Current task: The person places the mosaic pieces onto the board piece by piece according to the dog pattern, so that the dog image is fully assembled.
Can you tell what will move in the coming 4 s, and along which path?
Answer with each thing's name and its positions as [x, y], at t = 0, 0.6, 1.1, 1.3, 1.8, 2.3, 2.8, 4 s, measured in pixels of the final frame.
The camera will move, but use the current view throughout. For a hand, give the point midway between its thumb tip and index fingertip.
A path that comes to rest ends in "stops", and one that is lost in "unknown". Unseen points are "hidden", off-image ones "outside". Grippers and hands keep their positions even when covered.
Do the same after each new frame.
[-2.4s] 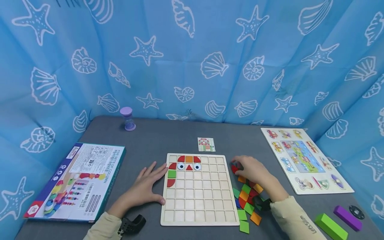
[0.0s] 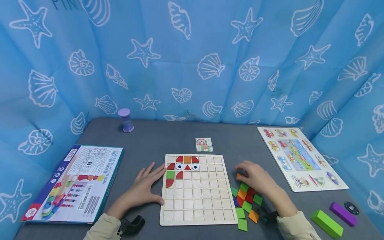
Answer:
red quarter-circle tile: hidden [248, 181] [246, 179] [246, 178] [196, 179] [180, 182] stops
right hand: [239, 176] [250, 183] [247, 180] [247, 180] [199, 182] [182, 184] [189, 179] [265, 188]

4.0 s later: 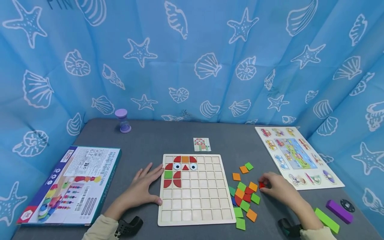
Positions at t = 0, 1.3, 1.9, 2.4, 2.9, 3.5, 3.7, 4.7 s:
red quarter-circle tile: [262, 185] [194, 173] stops
red quarter-circle tile: [248, 191] [248, 191] [248, 191] [248, 191] [248, 189] [247, 184] [227, 181] [194, 183]
right hand: [263, 187] [194, 176] [226, 173] [257, 190] [250, 192] [247, 187] [228, 184] [195, 185]

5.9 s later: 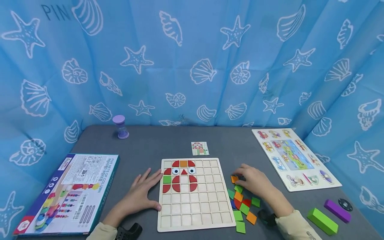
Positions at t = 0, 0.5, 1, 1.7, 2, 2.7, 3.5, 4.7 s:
orange square tile: [235, 179] [209, 176] [185, 186] stops
green square tile: [247, 168] [247, 168] [247, 168] [247, 168] [247, 167] [238, 166] [187, 195] [186, 196]
right hand: [238, 181] [211, 179] [187, 188] [215, 172] [245, 170] [241, 168] [191, 196] [244, 190]

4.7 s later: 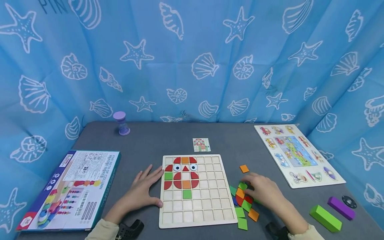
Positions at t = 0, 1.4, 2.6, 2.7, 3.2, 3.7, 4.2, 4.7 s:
green square tile: [243, 185] [188, 204] stops
green square tile: [258, 198] [258, 198] [258, 198] [256, 195] [203, 211] [189, 216] stops
right hand: [246, 188] [191, 206] [260, 201] [257, 199] [207, 213] [191, 219] stops

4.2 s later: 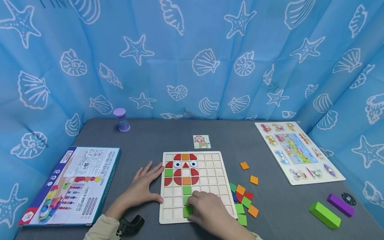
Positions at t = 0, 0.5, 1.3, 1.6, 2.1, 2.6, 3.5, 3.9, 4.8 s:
orange square tile: [244, 165] [244, 165] [244, 165] [242, 163] [200, 188] [196, 190] stops
orange square tile: [241, 189] [241, 189] [241, 189] [241, 189] [241, 189] [241, 189] [240, 189] [240, 186] [198, 200]
right hand: [190, 214] [191, 214] [246, 166] [243, 166] [202, 189] [198, 193] [240, 190] [243, 189] [200, 202]

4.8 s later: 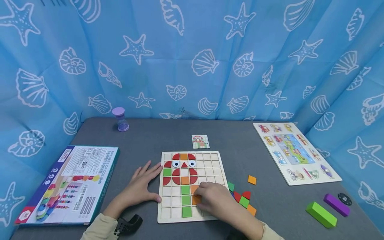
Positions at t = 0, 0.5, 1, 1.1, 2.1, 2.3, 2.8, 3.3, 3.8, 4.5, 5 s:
orange square tile: [252, 179] [252, 179] [252, 179] [252, 179] [210, 188] [205, 189] stops
orange square tile: [251, 210] [251, 210] [251, 210] [251, 210] hidden hidden hidden [250, 211] [251, 204] [206, 199] [206, 199]
right hand: [199, 202] [206, 196] [252, 182] [253, 182] [211, 189] [206, 191] [214, 188] [249, 207] [252, 209] [209, 201] [222, 189]

